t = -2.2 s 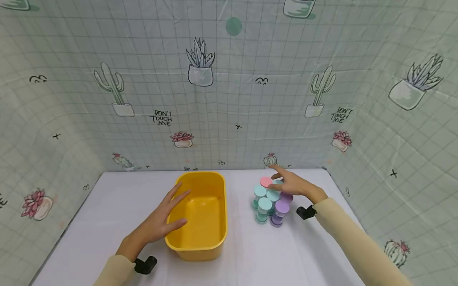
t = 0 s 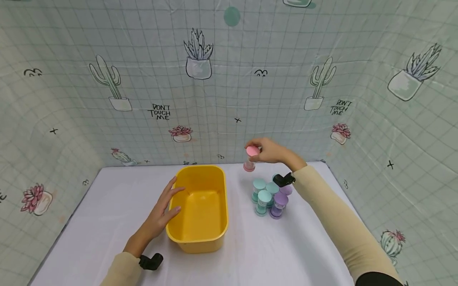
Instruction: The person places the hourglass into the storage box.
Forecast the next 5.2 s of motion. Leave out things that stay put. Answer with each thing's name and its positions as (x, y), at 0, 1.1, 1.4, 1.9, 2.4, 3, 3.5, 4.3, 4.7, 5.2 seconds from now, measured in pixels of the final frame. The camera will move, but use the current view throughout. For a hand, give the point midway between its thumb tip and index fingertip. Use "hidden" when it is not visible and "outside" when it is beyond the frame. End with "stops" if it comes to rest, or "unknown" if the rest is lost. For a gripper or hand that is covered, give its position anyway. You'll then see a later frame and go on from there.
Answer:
pink hourglass: (250, 159) (198, 183) (195, 190) stops
right hand: (249, 155) (196, 181) (193, 188) (192, 188) (192, 187) (191, 188) (190, 190) (190, 188) (194, 187) (238, 160)

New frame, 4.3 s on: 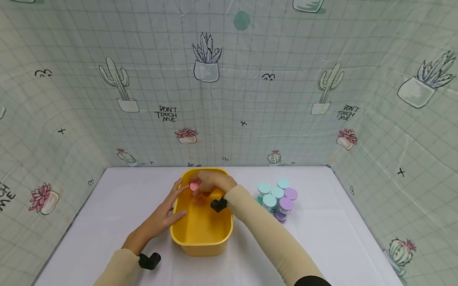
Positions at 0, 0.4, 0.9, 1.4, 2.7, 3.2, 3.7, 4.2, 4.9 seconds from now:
mint green hourglass: (283, 186) (283, 186) (283, 186) (283, 186) (280, 183) (270, 162) (227, 160) (211, 180) (212, 190)
right hand: (194, 190) (199, 189) (243, 163) (280, 178) (276, 182) (267, 158) (224, 156) (209, 177) (209, 186)

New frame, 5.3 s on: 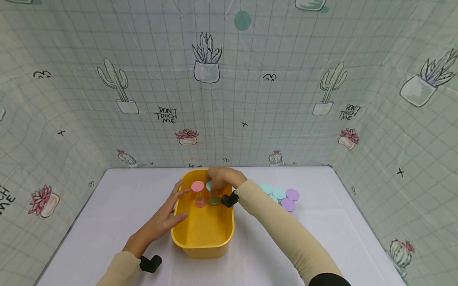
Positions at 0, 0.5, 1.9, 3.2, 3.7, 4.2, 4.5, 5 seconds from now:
mint green hourglass: (266, 189) (266, 189) (266, 196) (262, 192) (261, 191) (260, 190) (259, 185) (247, 170)
right hand: (211, 190) (210, 189) (261, 190) (257, 187) (256, 185) (256, 185) (253, 178) (240, 163)

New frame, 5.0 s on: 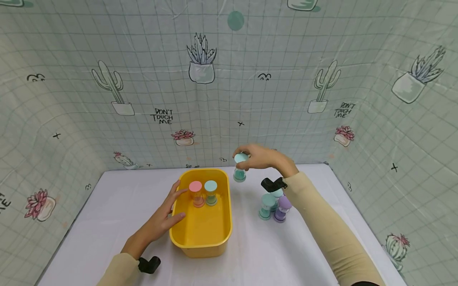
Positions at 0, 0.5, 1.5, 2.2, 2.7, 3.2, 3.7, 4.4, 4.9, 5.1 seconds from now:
mint green hourglass: (240, 168) (212, 173) (199, 208) stops
right hand: (236, 163) (210, 167) (197, 206) (196, 205) (194, 204) (195, 203) (197, 200) (267, 167) (291, 182) (290, 188)

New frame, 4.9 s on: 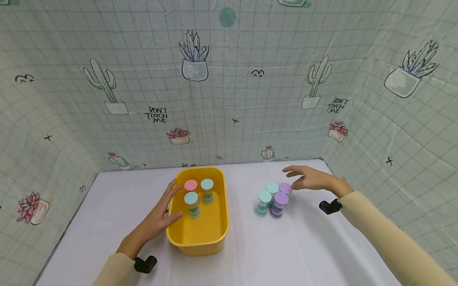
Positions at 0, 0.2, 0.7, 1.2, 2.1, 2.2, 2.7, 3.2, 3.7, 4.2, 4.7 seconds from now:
purple hourglass: (284, 190) (284, 190) (284, 190) (286, 184) (252, 160) (246, 161) (220, 168) (208, 188) (206, 200) stops
right hand: (287, 179) (286, 184) (282, 191) (286, 182) (253, 157) (248, 157) (219, 163) (207, 185) (204, 201) stops

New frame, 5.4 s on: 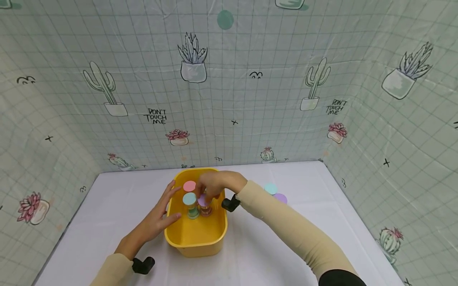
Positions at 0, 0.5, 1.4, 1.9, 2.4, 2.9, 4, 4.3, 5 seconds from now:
mint green hourglass: (270, 189) (270, 189) (270, 189) (270, 189) (270, 189) (270, 189) (263, 183) (256, 173) (216, 169)
right hand: (204, 201) (201, 201) (203, 200) (231, 165) (268, 172) (267, 187) (263, 181) (258, 170) (218, 167)

